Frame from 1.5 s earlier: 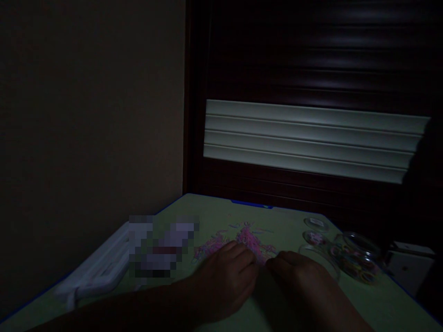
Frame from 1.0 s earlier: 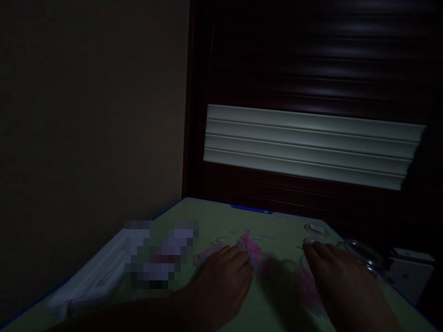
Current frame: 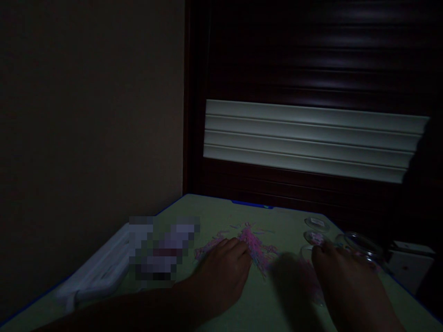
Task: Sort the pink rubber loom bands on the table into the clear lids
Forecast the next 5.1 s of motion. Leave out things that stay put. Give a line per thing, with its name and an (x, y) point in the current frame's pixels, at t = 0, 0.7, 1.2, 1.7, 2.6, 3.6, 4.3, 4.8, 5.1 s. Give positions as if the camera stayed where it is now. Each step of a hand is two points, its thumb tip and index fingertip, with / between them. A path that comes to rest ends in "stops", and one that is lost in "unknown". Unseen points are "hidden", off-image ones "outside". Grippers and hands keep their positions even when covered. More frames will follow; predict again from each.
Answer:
pink rubber loom band: hidden hidden hidden hidden hidden (266, 267) (269, 266) (308, 243) (313, 245)
left hand: (246, 265)/(247, 270) (244, 265)/(250, 264) (248, 261)/(250, 263) (249, 257)/(249, 263) (250, 258)/(255, 261) (255, 278)/(258, 284) (258, 276)/(259, 280) (257, 275)/(257, 280) (256, 275)/(255, 281)
right hand: (336, 266)/(317, 264) (292, 282)/(277, 288) (289, 283)/(275, 292) (286, 284)/(275, 293) (290, 285)/(278, 290) (289, 277)/(274, 285) (291, 276)/(278, 282) (333, 265)/(310, 254) (338, 265)/(316, 261)

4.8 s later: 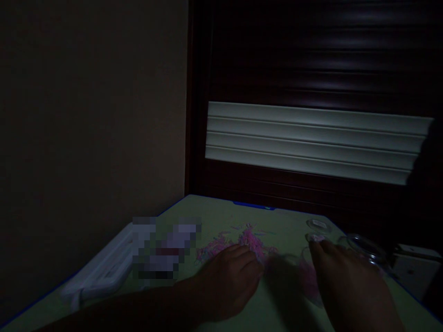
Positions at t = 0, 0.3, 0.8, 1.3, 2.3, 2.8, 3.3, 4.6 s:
left hand: (258, 276)/(258, 281) (258, 276)/(257, 282) (258, 276)/(257, 283) (253, 271)/(254, 275) (248, 264)/(247, 268) (248, 263)/(247, 271) (249, 263)/(247, 272) (247, 255)/(252, 260)
right hand: (335, 268)/(312, 256) (340, 268)/(318, 263) (337, 267)/(316, 263) (320, 266)/(300, 262) (276, 297)/(273, 300) (275, 300)/(273, 301) (273, 301)/(274, 306) (279, 287)/(274, 295)

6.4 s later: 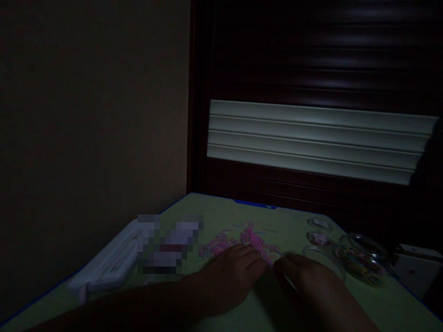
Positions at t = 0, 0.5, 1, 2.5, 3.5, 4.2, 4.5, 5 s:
pink rubber loom band: (272, 265) (283, 256) hidden hidden hidden hidden hidden hidden
pink rubber loom band: hidden hidden hidden (271, 263) (275, 263) (317, 245) (316, 246) hidden
right hand: (288, 274)/(279, 283) (304, 270)/(290, 273) unknown

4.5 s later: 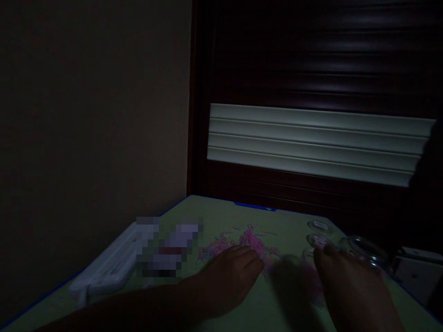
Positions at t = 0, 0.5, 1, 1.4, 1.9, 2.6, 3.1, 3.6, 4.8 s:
left hand: (257, 272)/(259, 277) (256, 271)/(258, 277) (251, 266)/(254, 271) (248, 265)/(252, 265) (250, 268)/(252, 268) (249, 262)/(251, 268) (252, 259)/(254, 264) (248, 257)/(251, 260) (260, 272)/(266, 273)
right hand: (337, 269)/(319, 271) (333, 267)/(314, 266) (291, 284)/(277, 291) (291, 287)/(279, 295) (289, 287)/(278, 296) (289, 288)/(277, 297) (287, 289)/(277, 296) (287, 287)/(277, 295) (280, 287)/(267, 286)

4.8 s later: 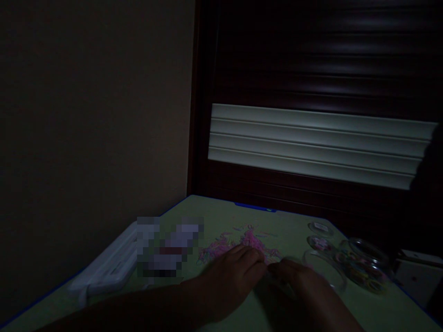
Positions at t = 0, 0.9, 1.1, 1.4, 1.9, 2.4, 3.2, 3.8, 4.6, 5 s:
pink rubber loom band: (267, 266) (278, 263) (299, 247) (315, 247) hidden hidden hidden hidden hidden hidden
pink rubber loom band: hidden hidden hidden hidden hidden hidden (270, 270) (274, 268) (313, 246) (317, 249)
right hand: (280, 289)/(267, 287) (301, 276)/(287, 280) (323, 269)/(301, 260) (337, 269)/(317, 264) (326, 273)/(301, 260) (287, 286)/(274, 292) (289, 283)/(276, 291) (291, 280)/(280, 289) (335, 270)/(314, 260) (338, 269)/(318, 265)

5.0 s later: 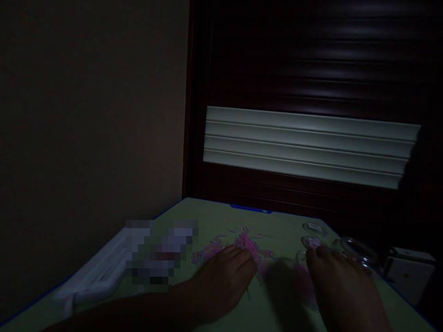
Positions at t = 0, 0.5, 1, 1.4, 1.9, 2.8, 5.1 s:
left hand: (250, 274)/(255, 277) (251, 274)/(254, 279) (245, 278)/(250, 286) (237, 293)/(248, 293) (242, 295)/(244, 294) (247, 282)/(245, 286) (247, 286)/(249, 288)
right hand: (330, 268)/(311, 265) (324, 267)/(304, 258) (282, 282)/(266, 286) (280, 279)/(265, 282) (278, 282)/(268, 288) (280, 284)/(267, 291) unknown

